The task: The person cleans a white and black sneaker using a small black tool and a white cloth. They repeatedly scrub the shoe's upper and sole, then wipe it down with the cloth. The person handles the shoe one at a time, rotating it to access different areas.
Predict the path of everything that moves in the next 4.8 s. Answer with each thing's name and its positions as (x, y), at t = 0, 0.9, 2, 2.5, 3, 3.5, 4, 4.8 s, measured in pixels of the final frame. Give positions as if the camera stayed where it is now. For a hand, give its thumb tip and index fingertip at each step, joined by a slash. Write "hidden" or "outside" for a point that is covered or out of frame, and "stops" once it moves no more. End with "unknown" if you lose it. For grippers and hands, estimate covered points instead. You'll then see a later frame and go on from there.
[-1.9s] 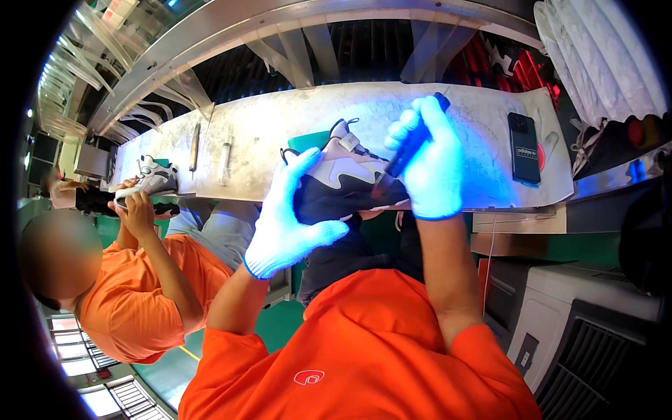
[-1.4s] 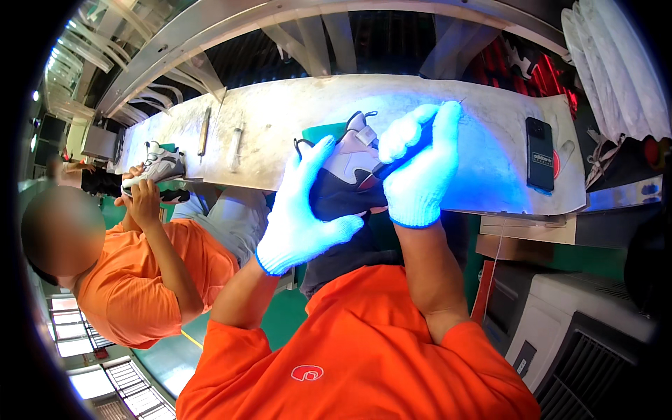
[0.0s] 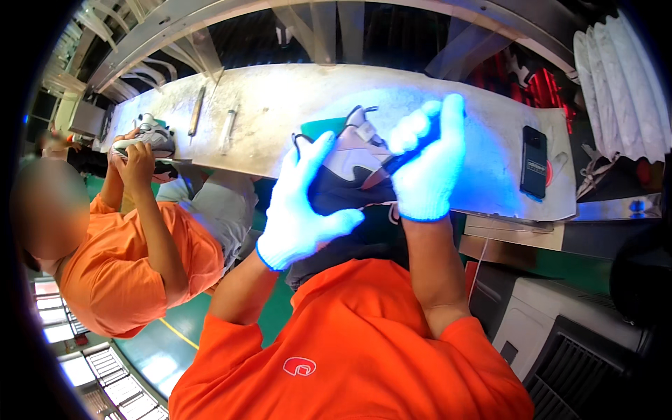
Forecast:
white and black sneaker: (346, 166) (343, 163) (343, 163) (352, 167) (353, 144) (430, 158) (410, 168) (415, 176)
black-handled scraper tool: (404, 152) (398, 139) (397, 159) (429, 174) (413, 146) (465, 170) (463, 149) (481, 158)
left hand: (351, 216)/(326, 137) (345, 208)/(323, 136) (342, 199)/(318, 120) (347, 200)/(316, 117) (353, 174)/(325, 110) (425, 185)/(433, 136) (372, 203)/(378, 130) (412, 213)/(437, 141)
right hand: (458, 99)/(434, 117) (434, 84)/(406, 104) (414, 109)/(390, 130) (494, 149)/(455, 156) (463, 114)/(433, 119) (472, 140)/(460, 145) (442, 142)/(435, 130) (504, 119)/(489, 118)

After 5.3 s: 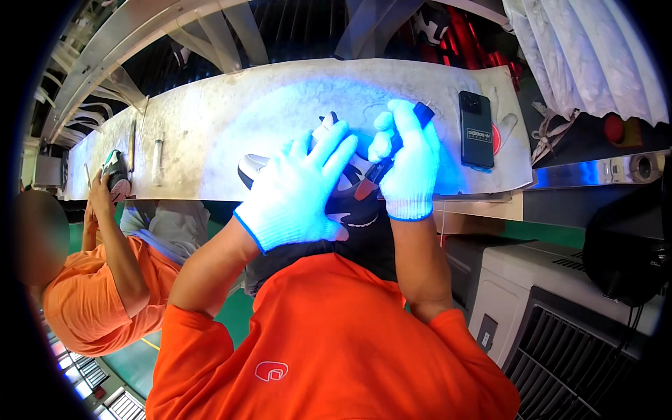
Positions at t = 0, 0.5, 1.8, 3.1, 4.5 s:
white and black sneaker: (331, 178) (329, 178) (316, 160) (327, 178) (324, 171)
black-handled scraper tool: (391, 152) (401, 153) (373, 137) (418, 128) (418, 128)
left hand: (341, 224)/(350, 139) (347, 221)/(350, 139) (346, 204)/(343, 128) (345, 217)/(341, 158) (294, 214)/(282, 139)
right hand: (403, 105)/(392, 108) (441, 114)/(406, 113) (406, 91)/(378, 94) (372, 224)/(347, 164) (349, 195)/(366, 152)

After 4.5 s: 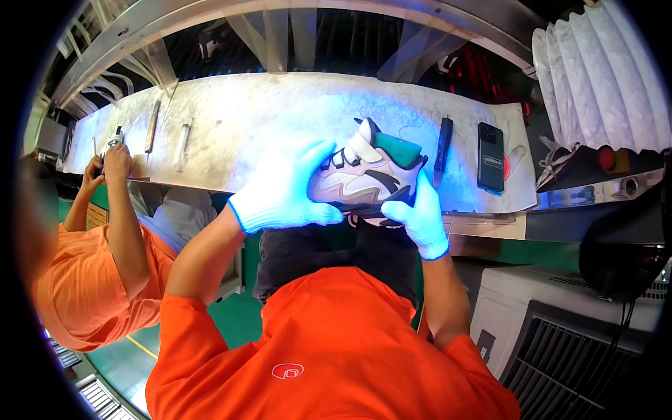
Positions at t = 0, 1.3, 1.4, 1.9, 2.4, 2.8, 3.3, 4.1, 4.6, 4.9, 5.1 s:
white and black sneaker: (362, 178) (339, 176) (338, 178) (341, 168) (323, 170) (323, 187) (330, 132) (336, 119) stops
black-handled scraper tool: (442, 150) (442, 150) (442, 150) (442, 150) (442, 150) (442, 150) (442, 150) (403, 183) (391, 169) (392, 172) (413, 178)
left hand: (331, 215)/(327, 143) (342, 210)/(344, 150) (338, 211)/(343, 151) (281, 149)/(266, 110) (287, 158)/(280, 106) (293, 166)/(274, 121) (287, 128)/(285, 115) (318, 148)/(305, 100) (321, 150)/(307, 100) stops
right hand: (383, 203)/(397, 167) (362, 221)/(383, 186) (364, 222)/(380, 184) (359, 219)/(397, 157) (347, 203)/(360, 156) (350, 210)/(361, 167) (365, 152)/(398, 119) (388, 166)/(393, 167) (375, 156)/(382, 159) (375, 157)/(384, 161) (396, 162)/(407, 162)

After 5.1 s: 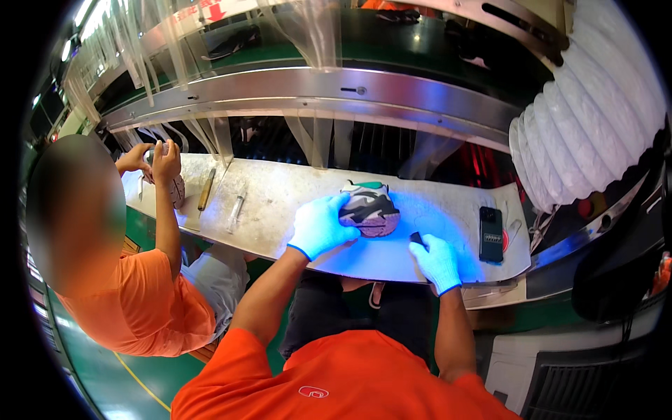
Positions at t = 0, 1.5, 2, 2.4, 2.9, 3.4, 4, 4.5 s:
black-handled scraper tool: (424, 257) (437, 248) stops
white sneaker upper on green last: hidden hidden hidden (382, 177) (351, 245) (347, 246) (343, 246) (383, 245)
black shoe sole: hidden hidden (459, 48) (459, 48) (466, 47) (422, 150) (382, 250) (398, 294)
left hand: (354, 235)/(344, 196) (330, 245)/(322, 224) (340, 246)/(331, 229) (333, 236)/(323, 208) (367, 271)/(344, 231) (361, 267)/(329, 229) (333, 279)/(342, 265) (385, 273)/(376, 254)

